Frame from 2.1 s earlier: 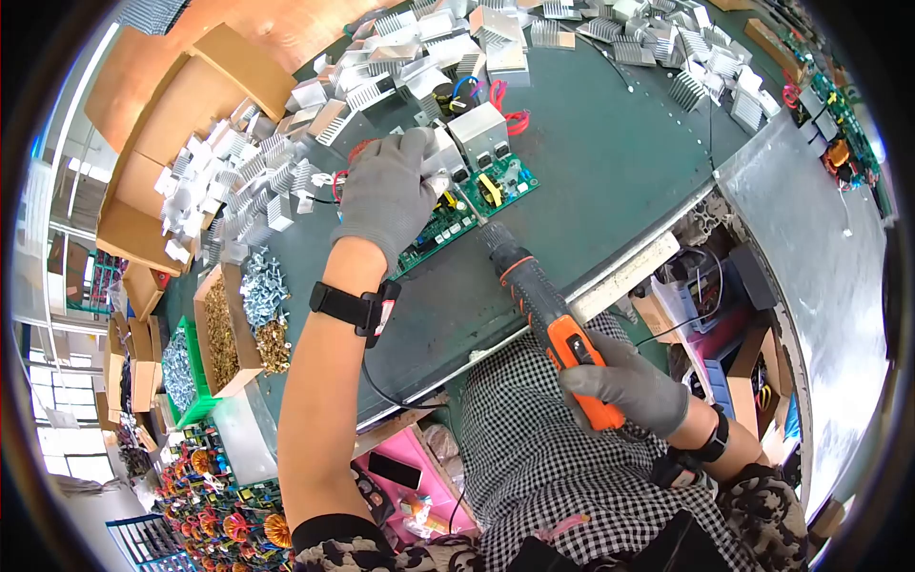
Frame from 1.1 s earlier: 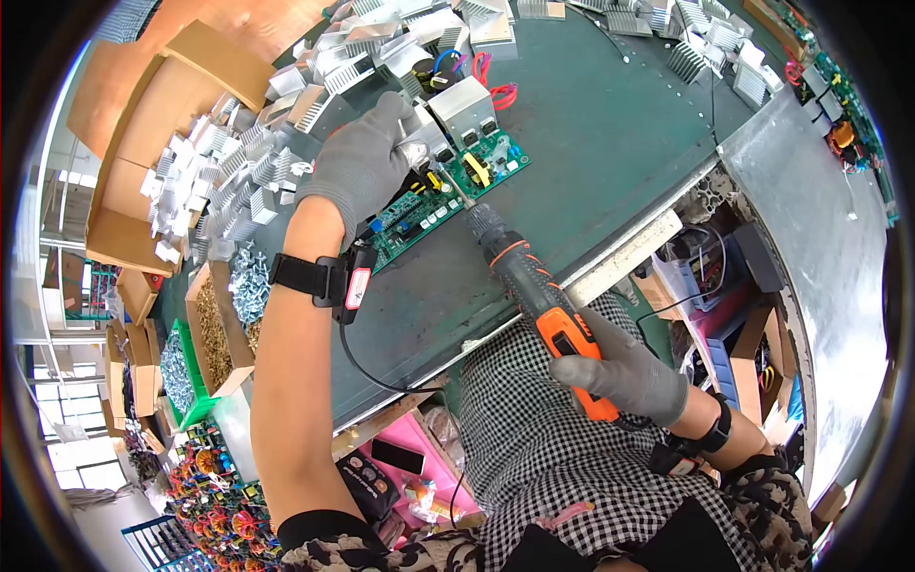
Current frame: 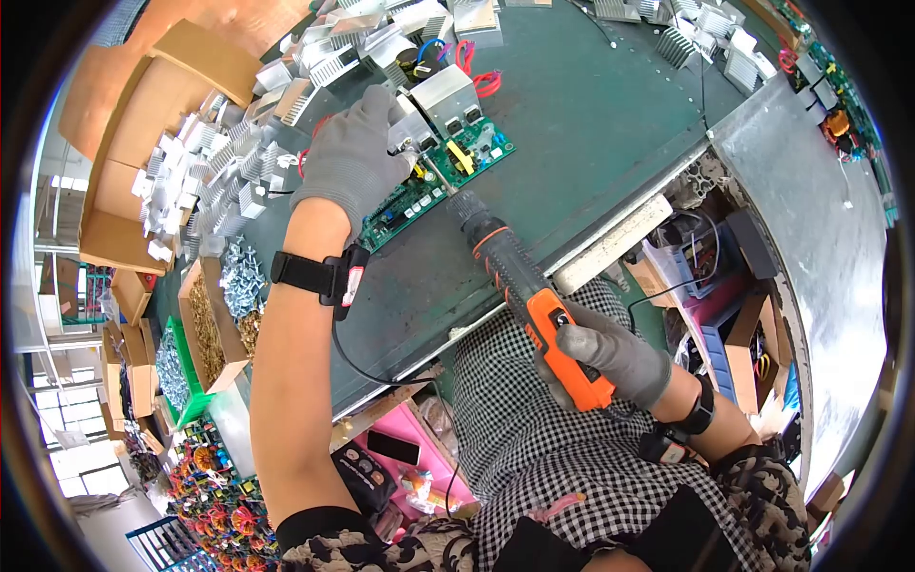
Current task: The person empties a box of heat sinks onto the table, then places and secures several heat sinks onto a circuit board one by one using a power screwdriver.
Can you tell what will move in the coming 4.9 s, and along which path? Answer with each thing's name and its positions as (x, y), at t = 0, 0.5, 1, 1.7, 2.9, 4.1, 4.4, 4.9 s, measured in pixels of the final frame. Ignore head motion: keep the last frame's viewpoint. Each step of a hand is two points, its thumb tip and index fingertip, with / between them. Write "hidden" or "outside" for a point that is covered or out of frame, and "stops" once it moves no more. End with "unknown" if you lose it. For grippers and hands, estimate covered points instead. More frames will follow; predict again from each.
orange and black power screwdriver: (532, 300) (531, 297) (528, 295) (529, 293) (561, 337) (557, 348) (559, 347) (581, 320)
left hand: (400, 152)/(384, 115) (386, 142)/(380, 108) (383, 148)/(383, 114) (398, 155)/(384, 116) (267, 263)/(262, 260) (374, 252)/(397, 255) (380, 233)/(402, 239) (408, 156)/(410, 146)
right hand: (577, 324)/(533, 335) (572, 342)/(526, 324) (568, 346)/(528, 329) (546, 348)/(535, 341) (600, 416)/(590, 363) (601, 437)/(586, 365) (606, 432)/(590, 360) (610, 400)/(599, 347)

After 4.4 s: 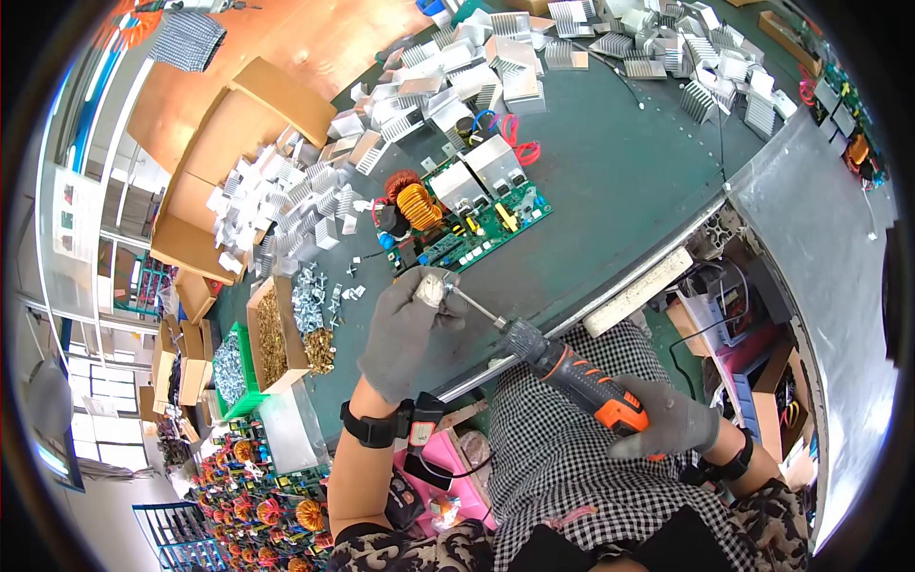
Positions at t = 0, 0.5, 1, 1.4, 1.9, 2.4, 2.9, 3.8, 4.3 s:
orange and black power screwdriver: (579, 380) (598, 359) (597, 322) (591, 318) (593, 319) (592, 315) (593, 316) (635, 148) (635, 148)
green circuit board with coils: (462, 214) (462, 214) (472, 211) (473, 210) (481, 217) (482, 215) (454, 212) (524, 256) (510, 248)
left hand: (438, 276)/(455, 282) (461, 218)/(464, 209) (481, 173)/(483, 142) (486, 175)/(484, 146) (488, 166)/(485, 143) (484, 162)/(483, 144) (489, 167)/(483, 139) (440, 234)/(449, 213) (460, 182)/(456, 172)
right hand: (611, 456)/(606, 394) (616, 427)/(615, 383) (612, 366)/(606, 358) (602, 358)/(601, 354) (609, 344)/(597, 352) (612, 337)/(595, 351) (644, 324)/(594, 346) (536, 335)/(514, 283) (536, 246)/(508, 232)

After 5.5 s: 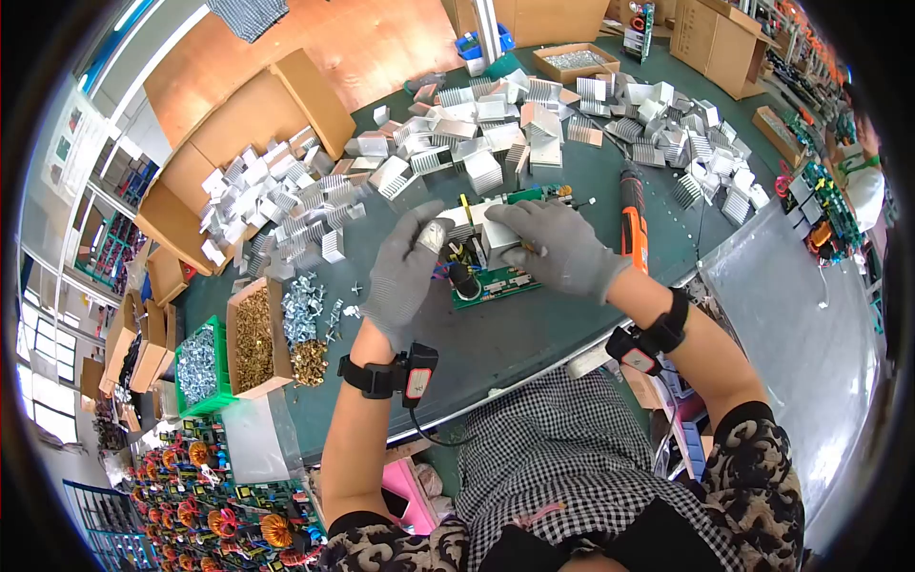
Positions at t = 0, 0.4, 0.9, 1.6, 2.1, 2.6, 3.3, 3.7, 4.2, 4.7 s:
green circuit board with coils: (500, 249) (512, 244) (512, 243) (505, 252) (512, 245) (512, 245) (522, 240) (517, 238) (518, 234) (518, 248)
finned aluminium heat sink: (499, 236) (488, 266) (493, 257) (486, 263) (486, 263) (486, 263) (525, 252) (522, 256) stops
finned aluminium heat sink: (333, 246) (333, 246) (333, 246) (333, 246) (333, 243) (416, 256) (511, 262) (507, 265) (501, 268) (495, 270)
left hand: (444, 231)/(445, 210) (461, 266)/(467, 246) (489, 282)/(480, 246) (371, 312)/(367, 305) (340, 248)/(323, 243) (393, 248)/(394, 243) (515, 267)/(520, 240) (512, 273)/(509, 248) (518, 278)/(515, 243) (440, 292)/(426, 265)
right hand: (507, 258)/(493, 214) (498, 281)/(487, 246) (499, 275)/(486, 241) (521, 302)/(509, 268) (520, 346)/(504, 309) (510, 322)/(492, 277) (536, 267)/(528, 230) (532, 270)/(523, 236) (533, 267)/(521, 232) (628, 268)/(636, 222)

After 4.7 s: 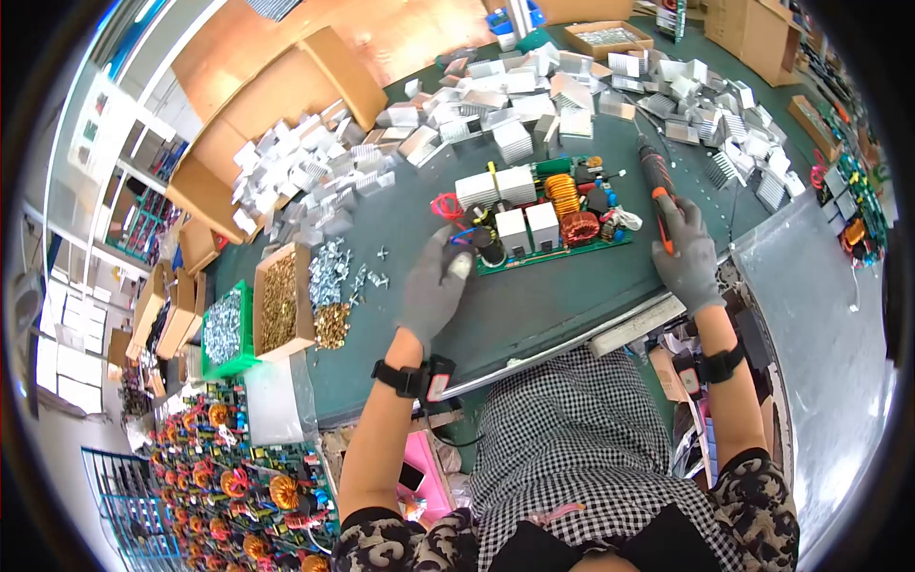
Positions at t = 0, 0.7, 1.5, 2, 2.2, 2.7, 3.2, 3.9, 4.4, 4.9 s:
orange and black power screwdriver: (661, 193) (663, 325) (587, 393) (581, 393) (588, 389) (579, 393) (577, 398) (599, 377) (587, 382) (579, 392)
green circuit board with coils: (545, 216) (542, 215) (541, 219) (541, 219) (541, 219) (541, 219) (541, 219) (554, 228) (553, 240) (553, 240)
left hand: (463, 257)/(450, 230) (480, 266)/(459, 231) (363, 299)/(360, 295) (422, 304)/(423, 294) (471, 309)/(483, 307) (470, 304)/(482, 314) (473, 309)/(480, 317) (511, 233)/(514, 207) (500, 231)/(502, 215) (492, 274)/(507, 270)
right hand: (658, 244)/(666, 196) (686, 350)/(647, 342) (614, 451)/(603, 416) (608, 456)/(602, 415) (611, 451)/(602, 406) (608, 458)/(605, 415) (606, 456)/(602, 424) (604, 425)/(602, 417) (592, 435)/(594, 420) (587, 456)/(587, 433)

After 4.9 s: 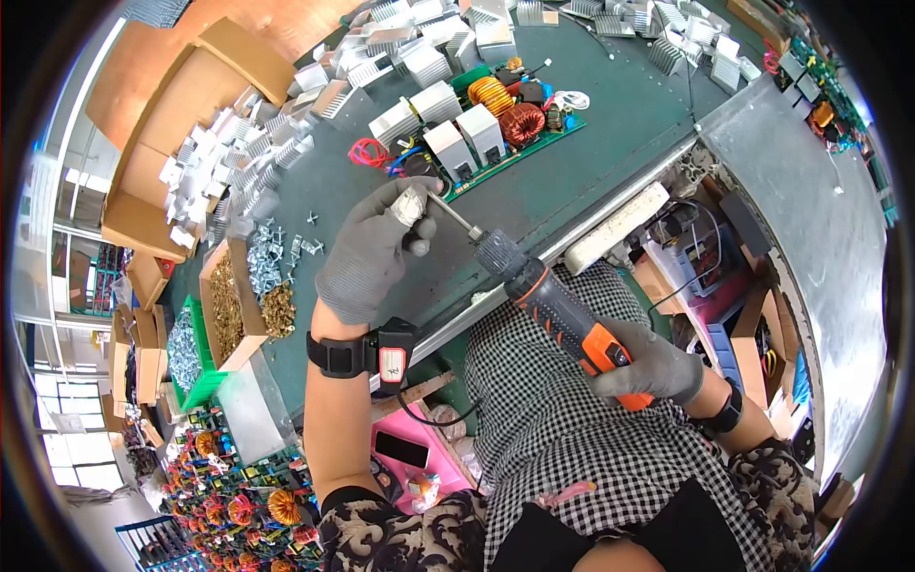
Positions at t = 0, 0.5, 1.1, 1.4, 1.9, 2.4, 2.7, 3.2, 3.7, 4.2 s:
orange and black power screwdriver: (563, 315) (572, 319) (570, 300) (564, 298) (554, 298) (558, 300) (556, 299) (554, 300) (562, 294) (563, 299)
green circuit board with coils: (480, 134) (480, 134) (486, 136) (485, 135) (479, 127) (479, 126) (479, 127) (479, 127) (472, 121) (472, 118)
left hand: (418, 193)/(440, 189) (432, 209)/(434, 217) (441, 156)/(436, 123) (443, 154)/(436, 121) (433, 157)/(436, 125) (433, 152)/(436, 124) (426, 154)/(436, 126) (426, 159)/(436, 127) (438, 161)/(433, 126) (433, 165)/(437, 122)
right hand: (594, 391)/(586, 363) (602, 392)/(605, 349) (581, 357)/(581, 346) (577, 352)/(574, 352) (589, 324)/(569, 354) (602, 322)/(571, 362) (597, 323)/(569, 360) (591, 330)/(567, 355) (589, 336)/(576, 345) (587, 352)/(584, 342)

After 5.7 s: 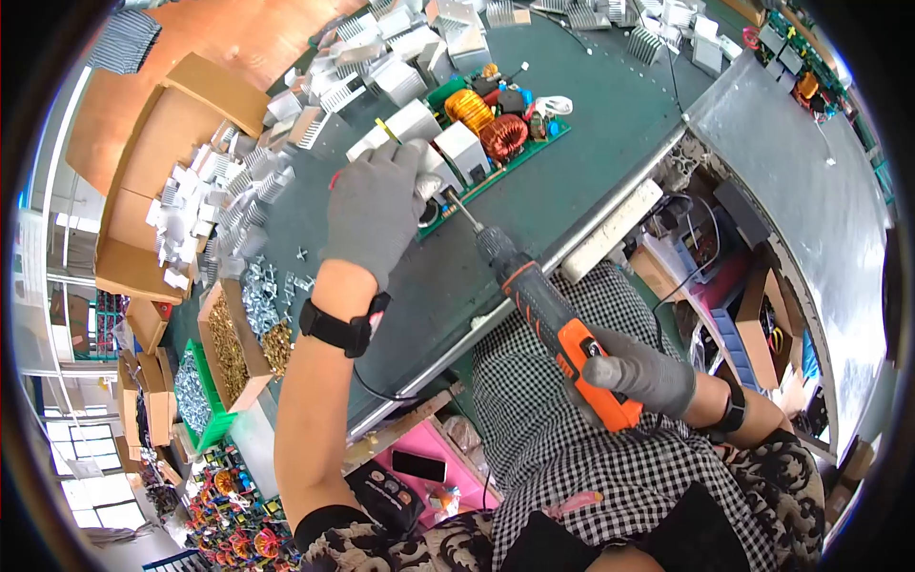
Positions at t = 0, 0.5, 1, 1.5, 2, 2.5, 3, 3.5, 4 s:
orange and black power screwdriver: (558, 325) (556, 330) (575, 333) (580, 320) (565, 347) (551, 352) (562, 343) (570, 329) (599, 295)
left hand: (417, 185)/(415, 153) (421, 178)/(416, 150) (408, 188)/(402, 157) (314, 282)/(302, 278) (290, 327)/(283, 322) (276, 322)/(269, 316) (379, 261)/(403, 277) (410, 242)/(428, 243) (453, 154)/(444, 117)
right hand: (607, 358)/(569, 372) (576, 366)/(570, 386) (609, 374)/(590, 377) (616, 380)/(605, 349) (612, 405)/(592, 351) (609, 415)/(592, 358) (619, 418)/(599, 352) (626, 411)/(614, 342) (625, 353)/(615, 332)

